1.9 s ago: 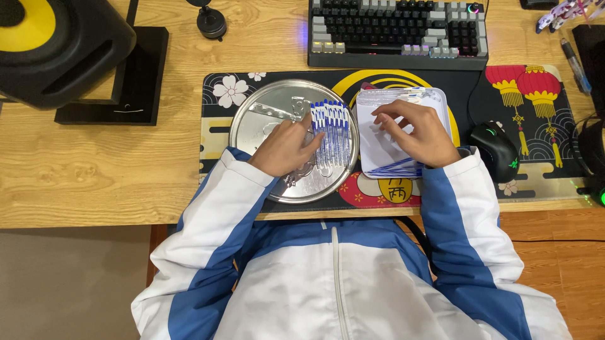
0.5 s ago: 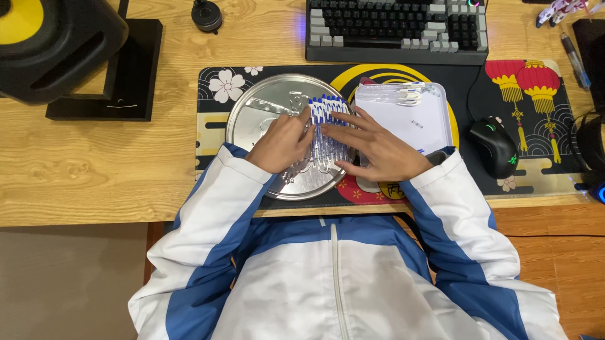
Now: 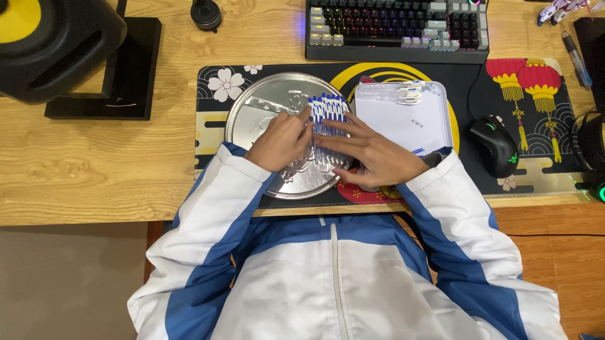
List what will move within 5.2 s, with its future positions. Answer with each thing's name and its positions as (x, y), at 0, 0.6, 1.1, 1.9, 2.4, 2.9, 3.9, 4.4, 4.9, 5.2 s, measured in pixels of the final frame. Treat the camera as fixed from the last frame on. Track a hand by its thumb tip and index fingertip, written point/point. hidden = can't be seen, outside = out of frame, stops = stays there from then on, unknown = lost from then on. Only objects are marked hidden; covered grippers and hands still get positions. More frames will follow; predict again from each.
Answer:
clear pen barrel with white clip: (389, 100) (389, 100) (389, 100) (389, 100) (389, 100) (393, 99) (357, 112) (358, 128) (355, 125) (357, 121)
left hand: (310, 125)/(311, 115) (314, 122)/(308, 108) (316, 126)/(313, 106) (316, 126)/(314, 101) (318, 128)/(314, 106) (317, 110)/(324, 91) (321, 127)/(331, 115) stops
right hand: (334, 171)/(315, 144) (341, 162)/(325, 136) (416, 145)/(415, 133) (416, 111)/(418, 99) (408, 115)/(415, 110) (407, 117)/(412, 107) (413, 111)/(419, 102) (415, 128)/(414, 122) (406, 124)/(404, 110) (392, 115)/(388, 110)

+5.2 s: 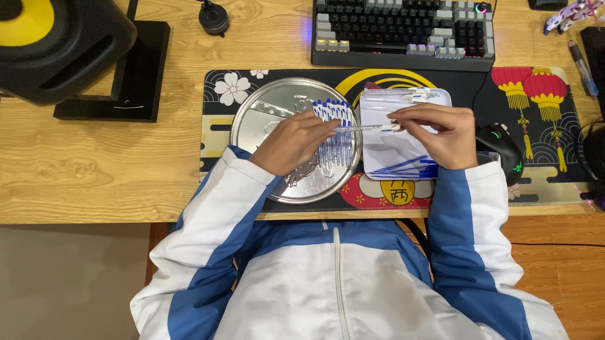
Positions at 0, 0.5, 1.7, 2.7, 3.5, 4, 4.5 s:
thin blue ink refill: hidden hidden hidden hidden (417, 144) (462, 108) (454, 110)
right hand: (398, 122)/(395, 117) (414, 113)/(417, 110) (397, 130)/(403, 121) (381, 177)/(380, 171) (402, 135)/(399, 121) (432, 112)/(424, 114) (428, 115)/(415, 116)

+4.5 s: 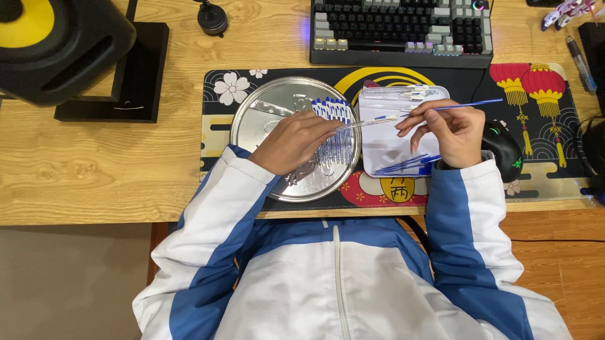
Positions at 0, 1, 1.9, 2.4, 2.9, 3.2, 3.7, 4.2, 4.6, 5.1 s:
clear pen barrel with white clip: (364, 123) (347, 105) (353, 116) (354, 115) (352, 113) (353, 115) stops
thin blue ink refill: (452, 107) (367, 83) hidden hidden hidden hidden hidden hidden hidden hidden
blue pen push-button piece: hidden hidden (438, 161) (401, 102) (406, 100) (402, 105) (402, 101) (410, 102) stops
right hand: (426, 111)/(413, 114) (445, 166)/(434, 152) (443, 169)/(439, 162) (396, 108)/(398, 104) (396, 103)/(400, 94) (394, 107)/(392, 101) (394, 101)/(387, 96) (410, 103)/(400, 102) stops

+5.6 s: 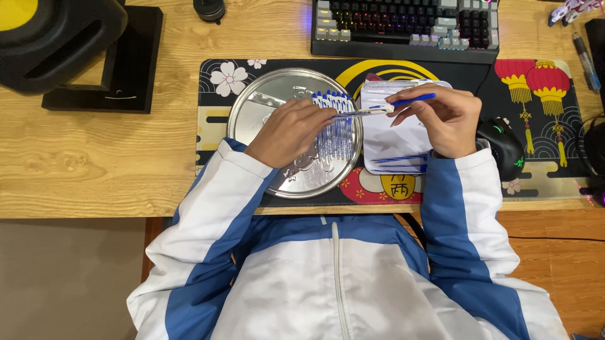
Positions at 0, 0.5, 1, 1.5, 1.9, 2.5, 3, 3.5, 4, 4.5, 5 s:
clear pen barrel with white clip: (359, 112) (362, 112) (360, 110) (358, 111) (358, 114) (363, 118) (366, 125) (363, 129) (367, 130) (358, 128) (300, 111)
blue pen push-button piece: (413, 99) (414, 99) (416, 97) (409, 100) (409, 107) (408, 117) (407, 131) (405, 132) (403, 133) (383, 117) (301, 89)
left hand: (326, 123)/(335, 117) (325, 122)/(337, 117) (324, 121)/(337, 116) (326, 122)/(336, 116) (326, 122)/(336, 115) (329, 123)/(339, 119) (327, 122)/(340, 119) (325, 127)/(342, 120) (332, 132)/(347, 125) (341, 142)/(350, 128) (308, 132)/(297, 97)
right hand: (412, 102)/(400, 98) (410, 101)/(397, 98) (416, 100)/(403, 97) (404, 104)/(393, 99) (403, 110)/(389, 108) (393, 121)/(374, 111) (421, 130)/(369, 122) (394, 133)/(372, 126) (381, 137)/(373, 124) (366, 136)/(351, 110) (376, 120)/(365, 86)

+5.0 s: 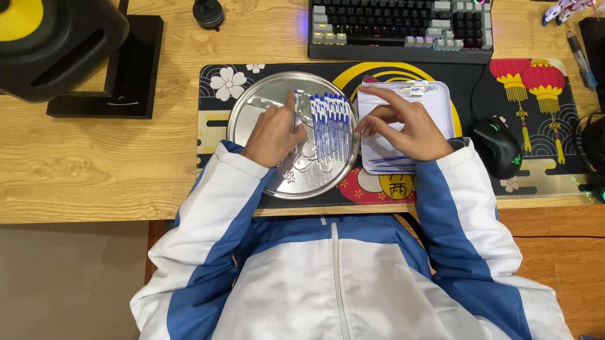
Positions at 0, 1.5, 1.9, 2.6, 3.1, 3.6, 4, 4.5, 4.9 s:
clear pen barrel with white clip: (392, 104) (392, 104) (392, 104) (392, 104) (391, 108) (433, 104) (435, 108) (414, 110) (341, 126)
left hand: (305, 134)/(294, 100) (315, 124)/(303, 110) (313, 121)/(304, 111) (311, 119)/(301, 122) (311, 122)/(302, 116) (309, 115)/(309, 106) (307, 119)/(312, 107) (311, 115)/(320, 101) (333, 132)/(343, 120)
right hand: (370, 121)/(359, 88) (408, 109)/(413, 125) (438, 164)/(430, 149) (404, 113)/(405, 101) (400, 113)/(401, 103) (426, 106)/(427, 91) (428, 133)/(426, 117) (411, 126)/(415, 114) (344, 137)/(350, 123)

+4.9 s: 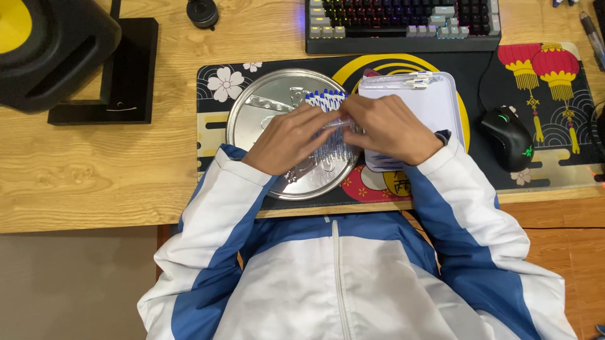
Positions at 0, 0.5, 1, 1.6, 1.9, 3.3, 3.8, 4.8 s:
clear pen barrel with white clip: (338, 123) (346, 113) (354, 100) (354, 91) (356, 98) (343, 92) (343, 91) (350, 95)
thin blue ink refill: hidden hidden hidden hidden hidden (396, 153) (418, 117) (454, 78)
left hand: (330, 129)/(341, 116) (325, 123)/(335, 114) (323, 114)/(332, 103) (321, 109)/(327, 94) (321, 110)/(333, 101) (318, 110)/(324, 98) (319, 112)/(325, 99) (323, 116)/(325, 106)
right hand: (343, 133)/(349, 118) (349, 117)/(353, 105) (384, 96)/(378, 87) (398, 79)/(388, 75) (395, 87)/(382, 82) (383, 156)/(382, 153) (401, 89)/(398, 85) (417, 86)/(403, 83)

